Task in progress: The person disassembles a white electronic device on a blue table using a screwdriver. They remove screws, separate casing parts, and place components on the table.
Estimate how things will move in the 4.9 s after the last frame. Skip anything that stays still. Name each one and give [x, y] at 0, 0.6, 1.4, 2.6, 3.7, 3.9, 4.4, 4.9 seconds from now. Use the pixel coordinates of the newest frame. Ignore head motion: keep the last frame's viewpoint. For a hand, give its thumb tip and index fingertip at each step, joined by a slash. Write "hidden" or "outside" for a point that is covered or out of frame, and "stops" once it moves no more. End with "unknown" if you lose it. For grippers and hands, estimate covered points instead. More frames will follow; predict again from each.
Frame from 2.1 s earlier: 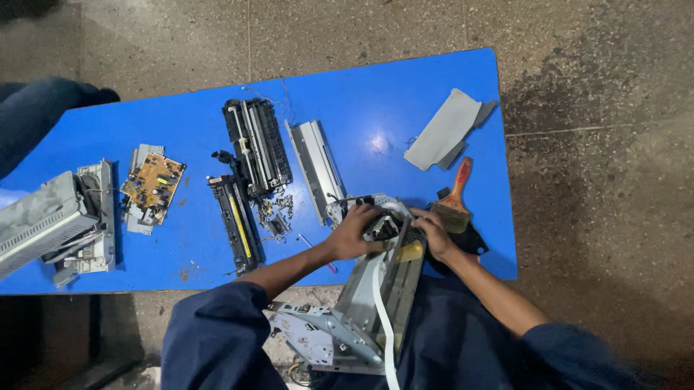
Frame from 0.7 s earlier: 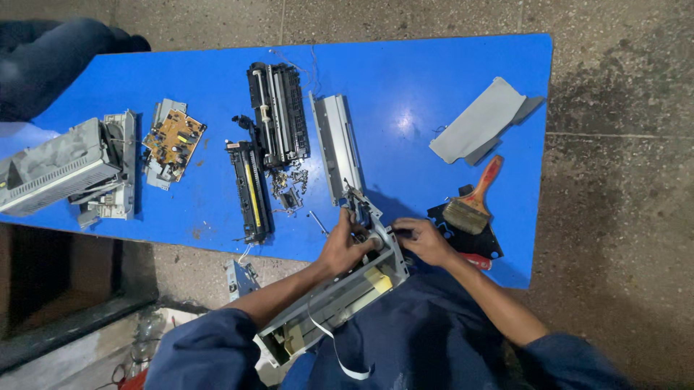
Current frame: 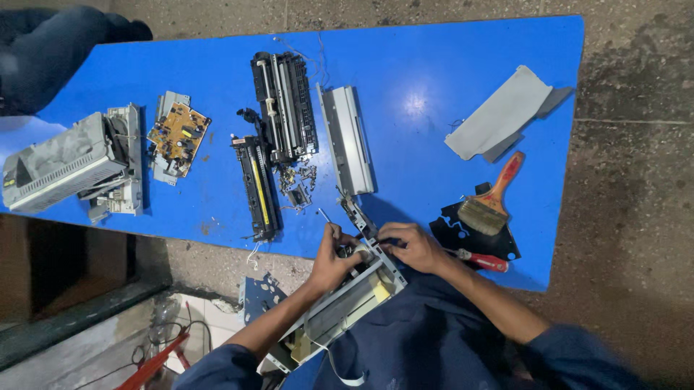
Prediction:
grey metal printer chassis: [331, 295] [324, 285] [317, 296] [326, 293] [318, 297] [317, 298] [321, 299] [325, 300]
left hand: [364, 254]/[341, 239] [355, 256]/[334, 238] [359, 263]/[341, 237] [366, 257]/[352, 229] [354, 261]/[347, 236] [350, 261]/[347, 244] stops
right hand: [386, 247]/[380, 237] [377, 246]/[374, 238] [380, 247]/[378, 239] [389, 245]/[383, 238] [365, 275]/[371, 249] [365, 272]/[369, 252] [376, 276]/[368, 257] [375, 274]/[367, 253]

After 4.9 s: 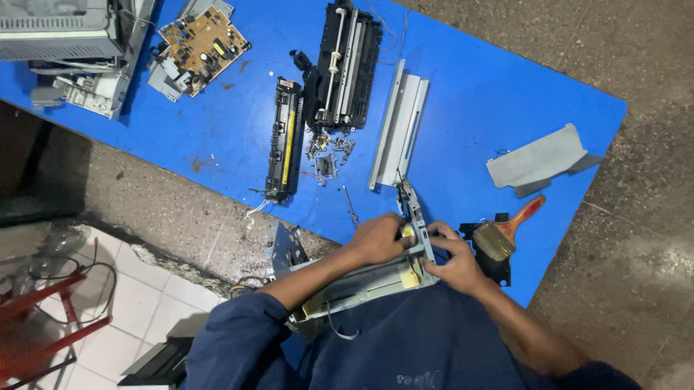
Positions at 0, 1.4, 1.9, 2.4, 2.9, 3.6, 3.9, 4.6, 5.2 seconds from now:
grey metal printer chassis: [358, 276] [357, 274] [361, 277] [351, 272] [350, 269] [346, 264] [347, 257] [380, 199] [358, 260]
left hand: [410, 240]/[401, 225] [291, 256]/[315, 256] [290, 261]/[320, 260] [257, 240]/[283, 237] [268, 236]/[290, 239] [274, 234]/[293, 235] [272, 232]/[288, 233] unknown
right hand: [419, 262]/[415, 240] [425, 200]/[414, 197] [427, 203]/[419, 198] [420, 166]/[408, 152] [398, 178]/[392, 164] [401, 212]/[406, 181] [400, 216]/[406, 182] [375, 205]/[377, 177] [421, 253]/[435, 220]

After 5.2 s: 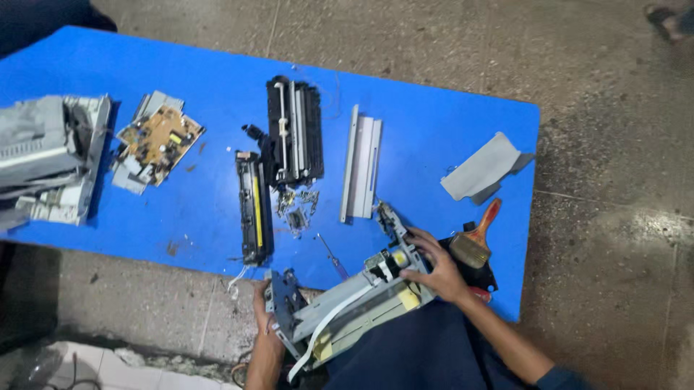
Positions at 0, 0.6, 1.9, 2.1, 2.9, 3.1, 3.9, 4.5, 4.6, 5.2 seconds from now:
grey metal printer chassis: [349, 301] [359, 297] [355, 308] [358, 312] [353, 319] [369, 320] [382, 316] [396, 284] [391, 285] [383, 291]
left hand: [264, 283]/[278, 282] [356, 285]/[338, 263] [400, 279]/[388, 264] [402, 281]/[389, 265] [412, 285]/[392, 265] [421, 282]/[395, 257] [422, 299]/[405, 273] [365, 310]/[362, 275] [360, 306]/[355, 271] [350, 319]/[359, 287]
right hand: [401, 278]/[405, 245] [421, 259]/[414, 246] [404, 264]/[400, 252] [408, 260]/[402, 237] [412, 259]/[402, 255] [424, 255]/[411, 251] [420, 268]/[416, 201] [401, 306]/[408, 237] [392, 309]/[398, 243] [384, 303]/[389, 245]

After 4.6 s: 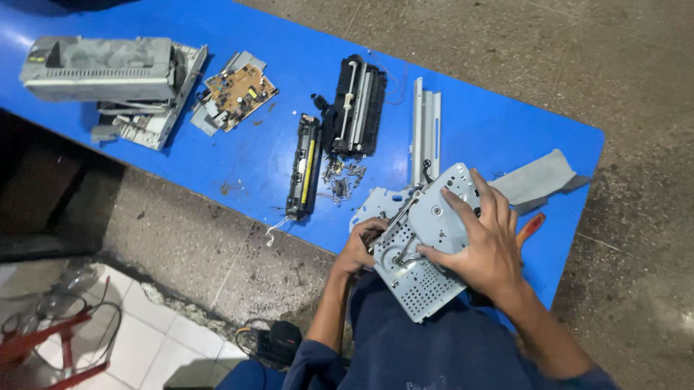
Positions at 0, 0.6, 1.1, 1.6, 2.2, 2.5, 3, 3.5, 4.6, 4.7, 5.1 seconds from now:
grey metal printer chassis: [423, 244] [418, 242] [418, 238] [416, 235] [417, 234] [416, 235] [423, 226] [409, 222] [425, 225] stops
red-handled screwdriver: [488, 297] [488, 297] [488, 297] [488, 297] [488, 297] [488, 297] [488, 297] [480, 283] [542, 289] [549, 292] [566, 258]
left hand: [385, 264]/[389, 234] [376, 266]/[392, 240] [377, 267]/[393, 244] [377, 264]/[393, 240] [380, 262]/[393, 235] [380, 262]/[392, 234] [373, 258]/[383, 228] [360, 254]/[369, 225] [365, 253]/[372, 225] [355, 251]/[362, 222] [325, 183]/[324, 178]
right hand: [422, 254]/[445, 193] [415, 248]/[436, 194] [415, 245]/[437, 190] [416, 242]/[431, 191] [417, 242]/[433, 190] [415, 241]/[432, 190] [494, 217]/[518, 183] [483, 293]/[488, 276] [542, 298]/[544, 280] [550, 301]/[556, 282] [577, 273]/[595, 269]

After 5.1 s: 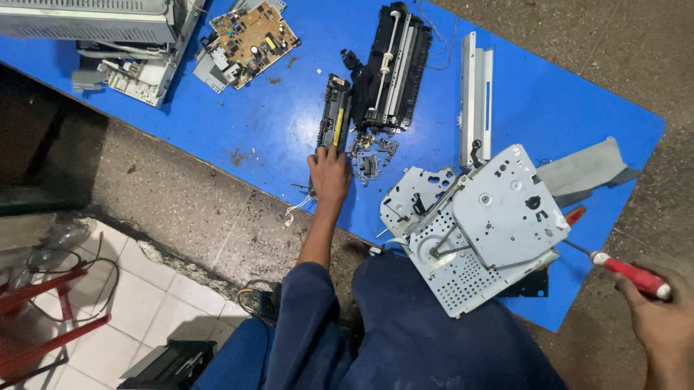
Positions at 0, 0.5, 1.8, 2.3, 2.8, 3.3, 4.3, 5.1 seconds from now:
red-handled screwdriver: [614, 265] [616, 259] [657, 342] [626, 341] [606, 334] [633, 330] [615, 315] [598, 322]
small screw: hidden hidden [447, 286] [445, 282] [437, 259] [441, 275] [436, 270] [433, 277]
left hand: [346, 164]/[344, 158] [347, 157]/[346, 155] [436, 276]/[444, 271] [431, 274]/[451, 274] [435, 267]/[443, 250] [436, 278]/[441, 268] [427, 273]/[429, 261] [413, 279]/[415, 250]
right hand: [619, 278]/[640, 276] [622, 273]/[650, 268] [652, 347]/[653, 359] [629, 336]/[649, 383] [619, 331]/outside [648, 320]/outside [669, 349]/outside [647, 328]/[658, 283]

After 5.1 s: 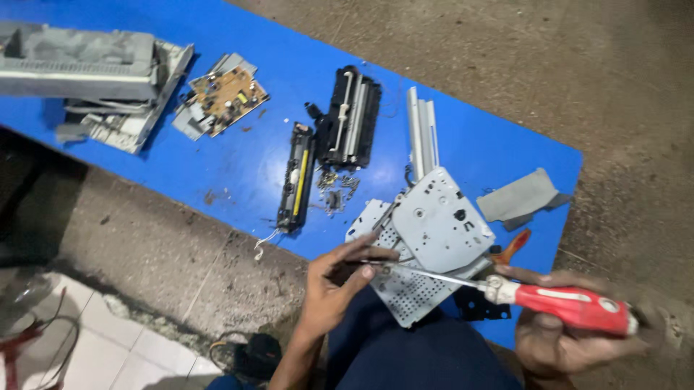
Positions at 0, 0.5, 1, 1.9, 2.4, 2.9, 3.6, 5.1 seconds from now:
red-handled screwdriver: [526, 296] [514, 309] [500, 304] [483, 286] [456, 277] [428, 290] [437, 263] [426, 262]
left hand: [367, 266]/[367, 241] [367, 268]/[380, 234] [372, 272]/[391, 241] [374, 275]/[394, 248] [374, 275]/[395, 247] [376, 277]/[394, 247] [378, 279]/[394, 251] [376, 282]/[393, 254]
right hand: [558, 290]/[565, 256] [533, 305]/[496, 296] [554, 306]/[500, 291] [542, 293]/[491, 274] [453, 296]/[481, 269] [469, 331]/[430, 291] [442, 313]/[439, 270] [438, 299]/[428, 266]

